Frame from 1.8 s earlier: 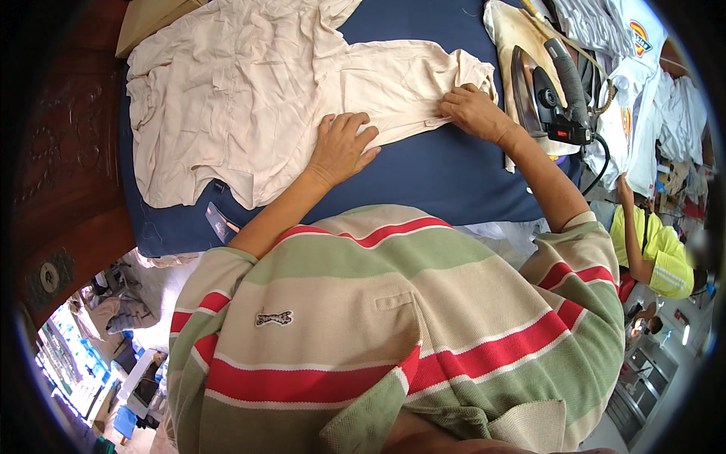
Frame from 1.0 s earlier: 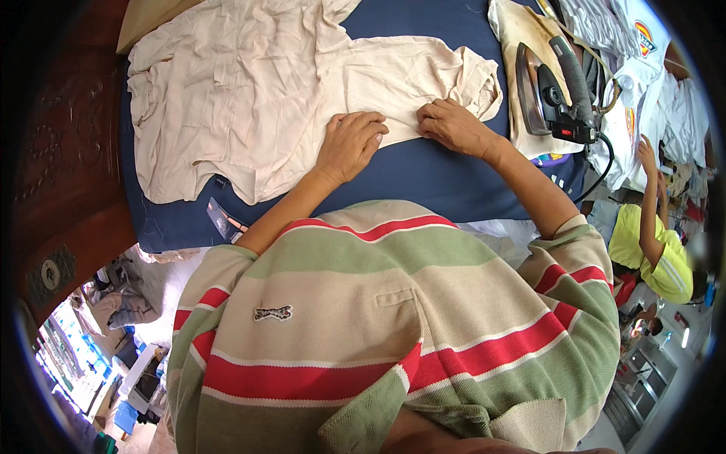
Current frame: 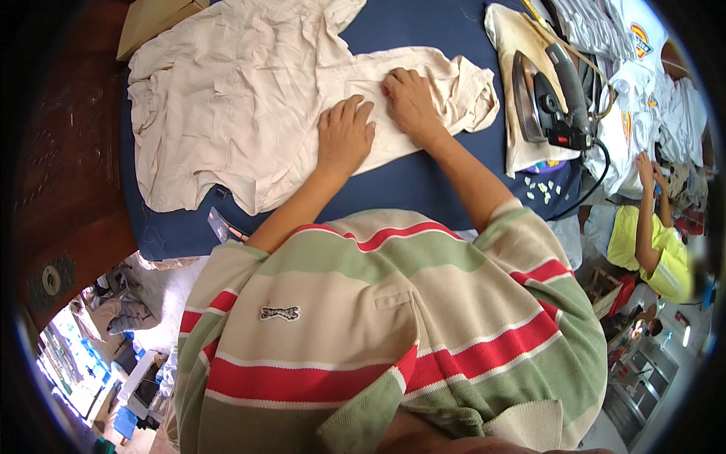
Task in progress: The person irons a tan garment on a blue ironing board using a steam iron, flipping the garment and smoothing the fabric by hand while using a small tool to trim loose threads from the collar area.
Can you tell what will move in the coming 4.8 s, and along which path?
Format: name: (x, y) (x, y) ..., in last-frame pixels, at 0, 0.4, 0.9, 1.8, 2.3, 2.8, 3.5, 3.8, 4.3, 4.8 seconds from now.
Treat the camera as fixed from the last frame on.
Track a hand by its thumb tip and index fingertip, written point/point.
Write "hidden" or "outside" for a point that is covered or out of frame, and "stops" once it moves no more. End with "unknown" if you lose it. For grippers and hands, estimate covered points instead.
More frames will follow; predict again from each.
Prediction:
tan shirt: (276, 100) (278, 99) (282, 94) (265, 114) (273, 122) (282, 123) (283, 121) (290, 121) (287, 124) (283, 113)
steam iron: (549, 103) (549, 103) (549, 103) (422, 89) (362, 128) (373, 165) (376, 116) (415, 113) (399, 148) (405, 78)
left hand: (372, 125)/(367, 103) (363, 107)/(361, 77) (359, 71)/(345, 41) (364, 172)/(354, 152) (273, 194)/(234, 202) (261, 196)/(233, 194) (401, 157)/(396, 135) (408, 171)/(408, 155) (336, 176)/(330, 171) (334, 180)/(330, 176)
right hand: (392, 85)/(393, 79) (415, 76)/(425, 57) (413, 73)/(433, 47) (438, 53)/(406, 25) (350, 103)/(351, 73) (387, 150)/(374, 123) (351, 74)/(370, 46) (426, 90)/(418, 64) (396, 144)/(397, 113) (377, 31)/(395, 14)

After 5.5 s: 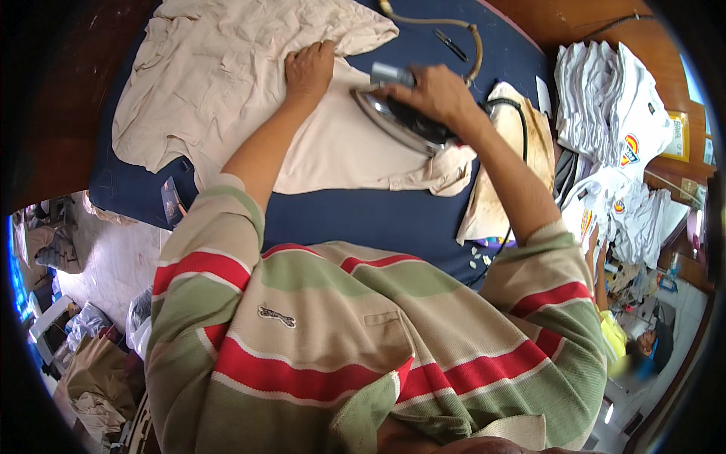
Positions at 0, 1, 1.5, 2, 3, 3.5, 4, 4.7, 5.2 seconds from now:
tan shirt: (255, 96) (262, 116) (240, 105) (199, 136) (182, 126) (128, 69) outside (273, 205) (273, 174)
steam iron: (406, 113) (358, 155) (407, 102) (524, 151) (532, 183) stops
left hand: (330, 54)/(327, 49) (266, 189)/(267, 186) (304, 171)/(310, 159) (191, 241)/(211, 208) (189, 340)/(180, 308) unknown
right hand: (387, 91)/(412, 85) (357, 166)/(355, 137) (398, 74)/(411, 42) (534, 120)/(548, 109) (294, 68)/(309, 46) outside (652, 76)/(631, 45) (392, 281)/(393, 270) (409, 262)/(411, 256)

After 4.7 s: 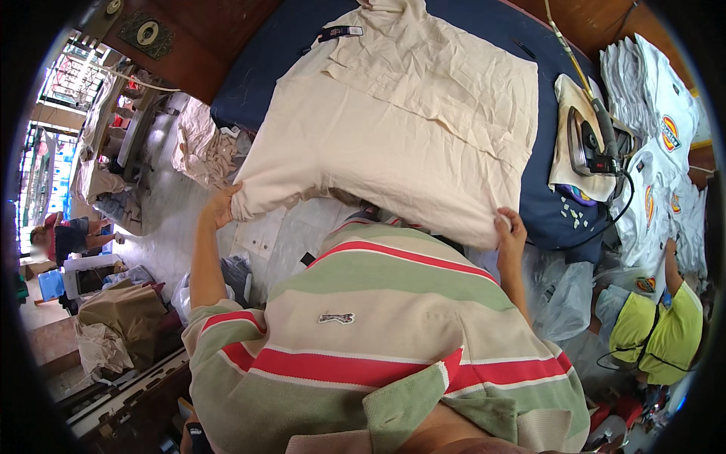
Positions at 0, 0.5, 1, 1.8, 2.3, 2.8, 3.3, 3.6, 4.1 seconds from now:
tan shirt: (403, 131) (409, 104) (403, 83) (443, 103) (445, 114) (419, 117) (440, 101) (431, 102) (433, 112)
left hand: (241, 182)/(251, 185) (292, 101)/(284, 82) (299, 44)/(291, 43) (417, 24)/(421, 22) (418, 12)/(423, 8) (332, 27)/(326, 24) (416, 26)/(424, 17) (416, 24)/(411, 22) (425, 19)/(428, 13)
right hand: (496, 219)/(497, 211) (510, 204)/(512, 198) (509, 95)/(507, 89) (535, 91)/(535, 90) (550, 89)/(556, 86) (531, 57)/(534, 54) (530, 88)/(535, 87) (535, 85)/(539, 86) (538, 82)/(547, 77)

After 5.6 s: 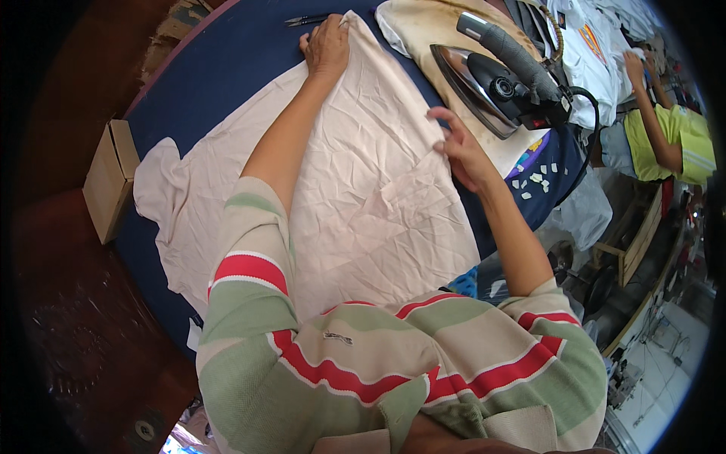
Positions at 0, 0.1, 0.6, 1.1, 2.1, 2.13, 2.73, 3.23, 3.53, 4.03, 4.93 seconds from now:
tan shirt: (335, 199) (334, 197) (289, 218) (295, 231) (302, 218) (301, 216) (292, 207) (274, 254) (293, 236) (291, 200) (269, 273)
steam iron: (497, 85) (497, 85) (497, 85) (497, 85) (302, 159) (266, 178) (221, 142) (215, 187) (181, 273) (180, 265) (160, 288)
left hand: (347, 26)/(341, 21) (352, 29)/(346, 21) (257, 211)/(243, 191) (171, 258)/(165, 255) (204, 146)/(201, 144) (203, 145)/(200, 144) (205, 169)/(199, 164) (193, 261)/(177, 261) (164, 231)/(160, 229) (165, 211)/(165, 207) (180, 276)/(181, 276)
right hand: (434, 144)/(424, 120) (438, 157)/(429, 138) (372, 133)/(361, 109) (343, 71)/(339, 44) (325, 122)/(328, 86) (296, 135)/(302, 99) (203, 110)/(208, 90) (208, 154)/(198, 123) (183, 229)/(182, 196) (163, 223)/(164, 197) (151, 257)/(152, 229)

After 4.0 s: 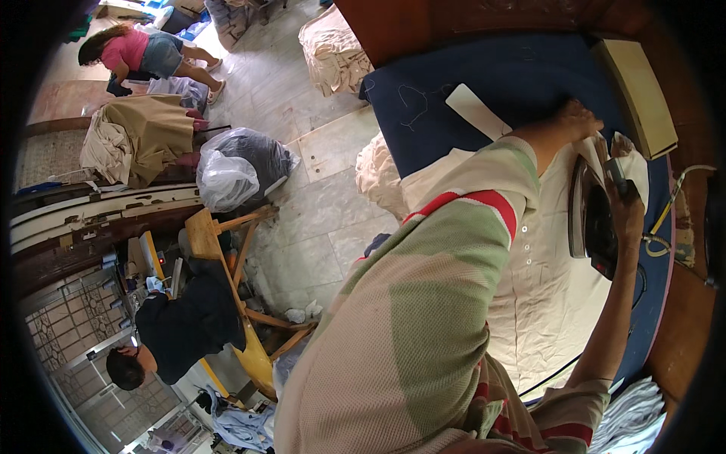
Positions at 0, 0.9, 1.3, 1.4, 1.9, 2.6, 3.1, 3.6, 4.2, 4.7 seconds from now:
tan shirt: (544, 267) (518, 254) (520, 255) (519, 252) (515, 258) (516, 261) (524, 280) (534, 261) (542, 255) (549, 267)
steam iron: (596, 216) (595, 178) (575, 170) (570, 169) (562, 176) (578, 217) (571, 287) (625, 284) (623, 262) (610, 325)
left hand: (589, 130)/(588, 128) (538, 120)/(531, 114) (479, 127)/(474, 110) (456, 145)/(448, 131) (434, 147)/(424, 147) (435, 145)/(424, 145) (532, 194)/(547, 173) (558, 169)/(569, 146) (549, 164)/(559, 140) (554, 165)/(571, 141)
right hand: (610, 176)/(618, 180) (595, 136)/(607, 148) (571, 130)/(586, 131) (565, 128)/(581, 132) (554, 134)/(573, 133) (573, 180)/(589, 180) (560, 265)/(575, 256) (641, 245)/(644, 256) (643, 222)/(640, 234) (619, 302)/(628, 295)

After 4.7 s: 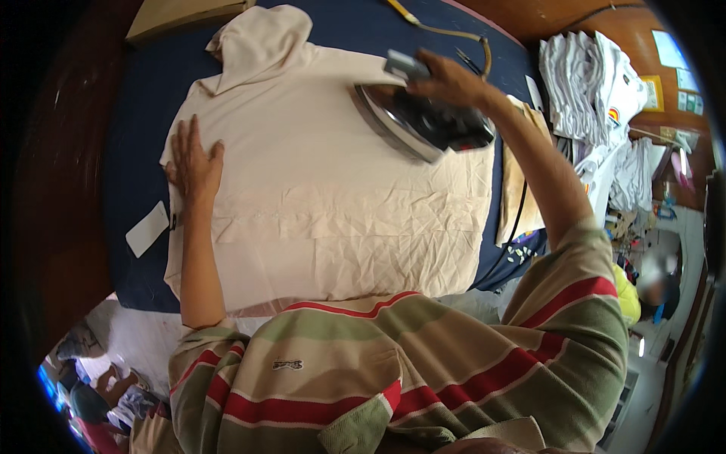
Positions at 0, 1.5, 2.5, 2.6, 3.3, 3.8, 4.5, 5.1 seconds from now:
tan shirt: (323, 176) (345, 190) (325, 178) (324, 178) (331, 178) (345, 178) (342, 181) (350, 175)
steam iron: (420, 116) (452, 185) (445, 138) (433, 122) (454, 130) (462, 142) (483, 160) (481, 141)
left hand: (220, 139)/(202, 112) (251, 146)/(244, 117) (159, 141)/(149, 144) (160, 142)/(150, 143) (276, 52)/(285, 37) (291, 62)/(298, 44) (288, 62)/(295, 43) (361, 60)/(375, 44)
right hand: (405, 87)/(409, 66) (448, 182)/(451, 159) (436, 105)/(450, 98) (424, 86)/(439, 82) (455, 110)/(455, 89) (467, 119)/(476, 106) (494, 130)/(502, 122) (486, 125)/(490, 108)

